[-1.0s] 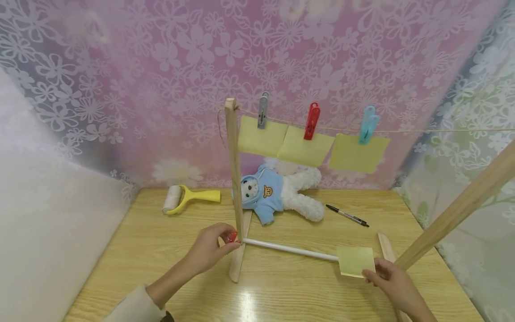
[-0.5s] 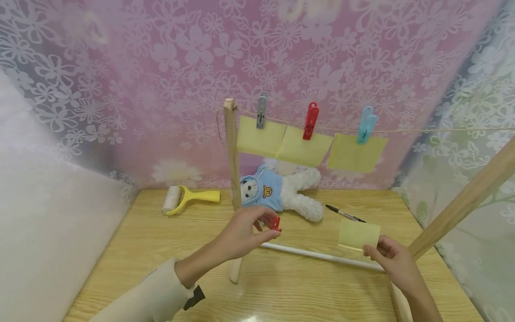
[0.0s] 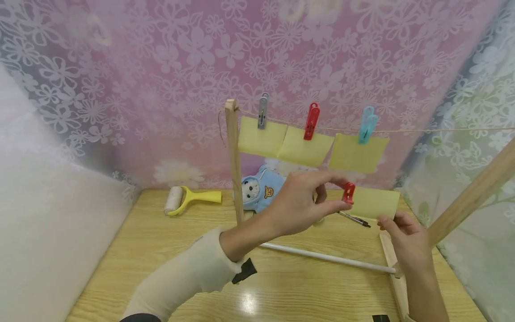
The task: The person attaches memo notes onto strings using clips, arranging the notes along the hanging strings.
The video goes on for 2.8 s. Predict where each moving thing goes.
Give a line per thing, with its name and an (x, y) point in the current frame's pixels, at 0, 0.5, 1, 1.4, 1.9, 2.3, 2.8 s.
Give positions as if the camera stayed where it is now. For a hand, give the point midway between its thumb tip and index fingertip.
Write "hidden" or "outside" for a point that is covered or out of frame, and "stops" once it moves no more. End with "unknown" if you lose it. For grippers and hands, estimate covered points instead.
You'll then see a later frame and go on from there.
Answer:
red plastic clothespin: (348, 193) (425, 139) (428, 121) (427, 120) (425, 126) (425, 130) hidden
yellow memo note: (375, 203) (406, 183) (412, 165) (417, 159) (423, 157) (425, 158) hidden
left hand: (355, 195) (429, 144) (437, 119) (438, 119) (436, 126) (437, 132) unknown
right hand: (385, 217) (416, 193) (419, 173) (421, 165) stops

